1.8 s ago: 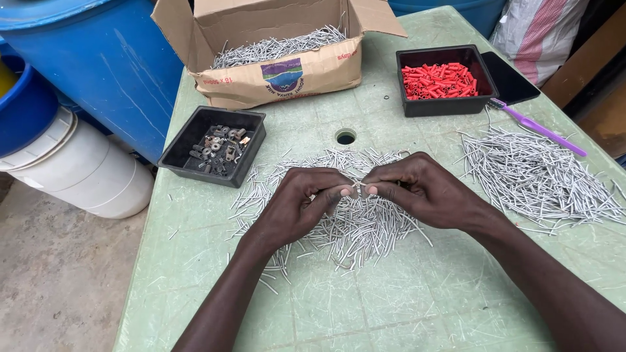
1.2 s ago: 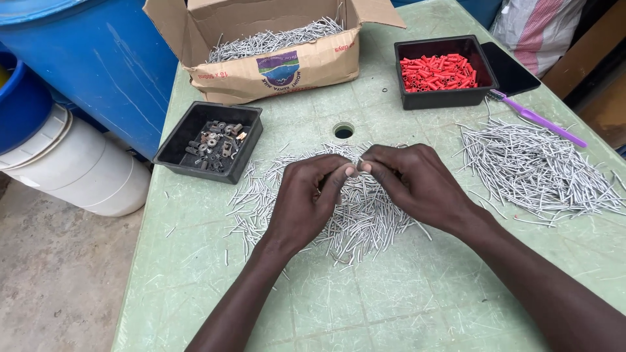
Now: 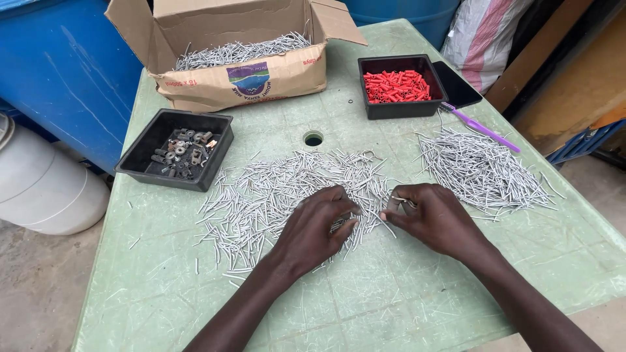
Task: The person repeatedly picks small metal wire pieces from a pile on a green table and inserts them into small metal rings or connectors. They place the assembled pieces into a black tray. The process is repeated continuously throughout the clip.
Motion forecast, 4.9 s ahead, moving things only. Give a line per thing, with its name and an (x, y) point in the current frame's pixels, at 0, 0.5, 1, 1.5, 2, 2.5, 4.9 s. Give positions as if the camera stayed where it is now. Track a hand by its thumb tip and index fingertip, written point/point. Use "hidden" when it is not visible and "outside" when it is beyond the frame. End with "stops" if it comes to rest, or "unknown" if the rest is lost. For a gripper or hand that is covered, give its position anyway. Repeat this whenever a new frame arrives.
small bunch of grey wire pieces: (401, 201) (419, 190) (426, 195) (399, 205) (357, 159) (347, 151) (353, 173)
bent grey wire pieces: hidden hidden (346, 186) (307, 185) (289, 168) (289, 170) hidden
left hand: (355, 223)/(359, 215) (367, 213)/(378, 214) (364, 188)/(372, 182) (304, 173)/(316, 167) (284, 159)/(293, 153) (296, 177)/(304, 174) outside
right hand: (389, 219)/(396, 221) (421, 174)/(410, 188) (411, 183)/(405, 191) (383, 212)/(370, 204) (336, 147)/(336, 152) (335, 139)/(333, 145) (329, 153)/(324, 164)

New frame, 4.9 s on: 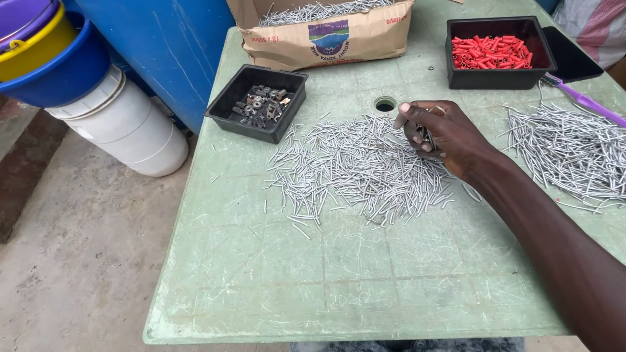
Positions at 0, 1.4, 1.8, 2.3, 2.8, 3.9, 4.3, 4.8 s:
small bunch of grey wire pieces: (424, 133) (392, 144) (387, 135) (393, 126) (403, 116) (389, 123) (391, 20) hidden
bent grey wire pieces: hidden (349, 137) (357, 149) (346, 129) hidden hidden hidden hidden
left hand: (429, 313)/(392, 333) (353, 118)/(367, 106) (362, 124)/(379, 107) (347, 119)/(355, 113) (358, 133)/(351, 127) (369, 142)/(380, 156) (354, 132)/(368, 134) (349, 131)/(355, 127)
right hand: (401, 109)/(393, 121) (377, 121)/(367, 129) (364, 136)/(358, 137) (373, 134)/(368, 144) (378, 123)/(380, 138) (366, 122)/(364, 131) (383, 1)/(374, 8) outside

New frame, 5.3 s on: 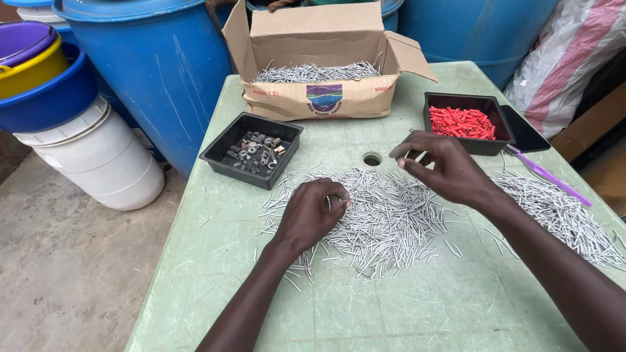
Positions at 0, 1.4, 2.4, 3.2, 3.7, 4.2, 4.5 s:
handful of grey wire pieces: hidden hidden hidden (410, 193) (406, 211) (396, 214) (403, 207)
few short grey wire pieces: hidden hidden hidden hidden (334, 195) (338, 202) (344, 211)
left hand: (343, 205)/(349, 203) (323, 185)/(324, 183) (367, 203)/(357, 184) (351, 246)/(354, 242) (337, 189)/(347, 191) (358, 208)/(362, 211) (360, 221)/(369, 212)
right hand: (403, 165)/(390, 156) (360, 217)/(360, 213) (373, 184)/(368, 187) (404, 186)/(396, 190) (388, 224)/(384, 221) (380, 225)/(380, 226) (385, 217)/(374, 215)

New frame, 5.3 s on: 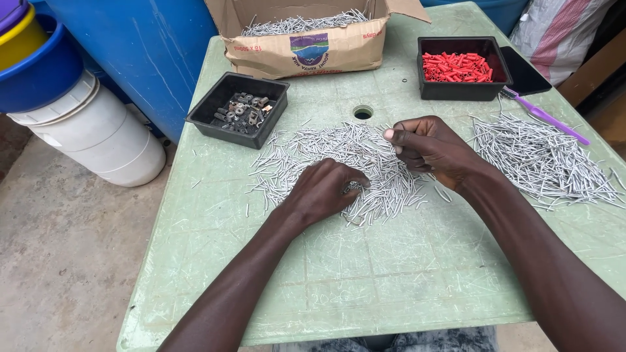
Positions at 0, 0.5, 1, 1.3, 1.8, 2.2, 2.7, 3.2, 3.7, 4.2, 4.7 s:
handful of grey wire pieces: (394, 152) (396, 146) (402, 150) (383, 155) (393, 147) (381, 143) (368, 139) (355, 135) (347, 159) (329, 161) (363, 134)
few short grey wire pieces: (326, 162) (323, 159) (321, 168) (331, 174) (308, 143) (321, 161) (300, 140) (291, 139) (285, 145) (277, 137) (290, 165)
left hand: (356, 192)/(367, 182) (355, 162)/(358, 154) (323, 178)/(334, 174) (339, 179)/(342, 183) (323, 151)/(329, 144) (331, 169)/(333, 167) (302, 135)/(305, 139) (287, 114)/(301, 137) (281, 126)/(296, 123) (276, 122)/(290, 126) (303, 179)/(307, 177)
right hand: (385, 135)/(395, 154) (363, 159)/(358, 143) (386, 127)/(386, 140) (366, 160)/(362, 165) (369, 138)/(358, 152) (361, 144)/(369, 159) (341, 156)/(343, 158) (353, 129)/(352, 134) (333, 148)/(318, 152) (324, 167)/(321, 166) (354, 121)/(353, 129)

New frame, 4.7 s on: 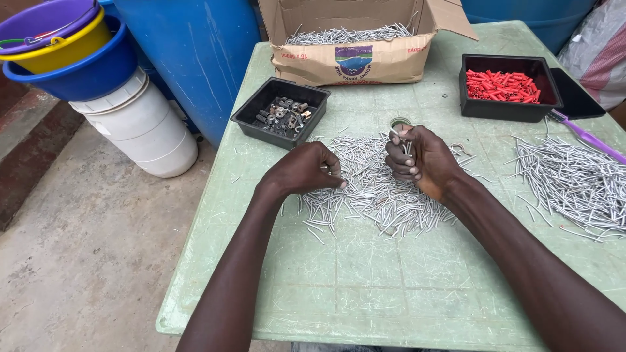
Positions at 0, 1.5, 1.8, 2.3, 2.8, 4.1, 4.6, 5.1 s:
handful of grey wire pieces: (404, 146) (398, 174) (376, 186) (367, 189) (359, 192) (399, 174) (390, 176) (410, 159)
few short grey wire pieces: (328, 170) (338, 165) (322, 155) (320, 144) (319, 145) hidden (334, 153) (390, 137)
left hand: (340, 184)/(343, 182) (359, 178)/(347, 180) (331, 139)/(328, 148) (325, 132)/(325, 138) (327, 130)/(329, 138) (341, 208)/(335, 206) (357, 154)/(358, 157) (424, 134)/(423, 137)
right hand: (396, 132)/(394, 139) (374, 154)/(388, 171) (353, 200)/(348, 203) (348, 212)/(357, 212) (344, 193)/(348, 198) (377, 154)/(370, 168) (376, 143)/(361, 164) (412, 130)/(388, 131)

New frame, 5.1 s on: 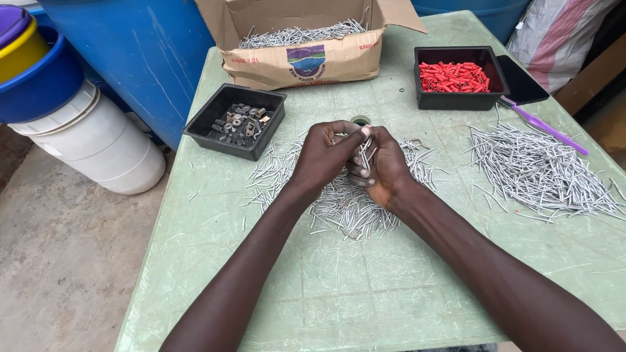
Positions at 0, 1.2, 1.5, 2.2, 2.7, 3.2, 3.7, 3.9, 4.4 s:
handful of grey wire pieces: (366, 156) (344, 167) (338, 173) (332, 163) (326, 3) hidden hidden hidden hidden
few short grey wire pieces: (339, 138) (320, 149) hidden hidden hidden hidden hidden hidden hidden
ring-shaped wire piece: (416, 143) (416, 143) (416, 143) (416, 143) (416, 143) (416, 143) (401, 142) (395, 141) (379, 140)
left hand: (372, 132)/(373, 135) (320, 137)/(324, 105) (327, 149)/(335, 116) (311, 126)/(322, 115) (303, 130)/(312, 122) (308, 129)/(309, 119) (349, 159)/(357, 143) (349, 159)/(361, 145) (373, 146)/(379, 141)
right hand: (364, 127)/(341, 131) (333, 147)/(324, 158) (318, 151)/(315, 157) (319, 146)/(315, 152) outside (320, 31)/(317, 16) (421, 153)/(413, 142) (412, 144)/(404, 143) (386, 142)/(379, 143)

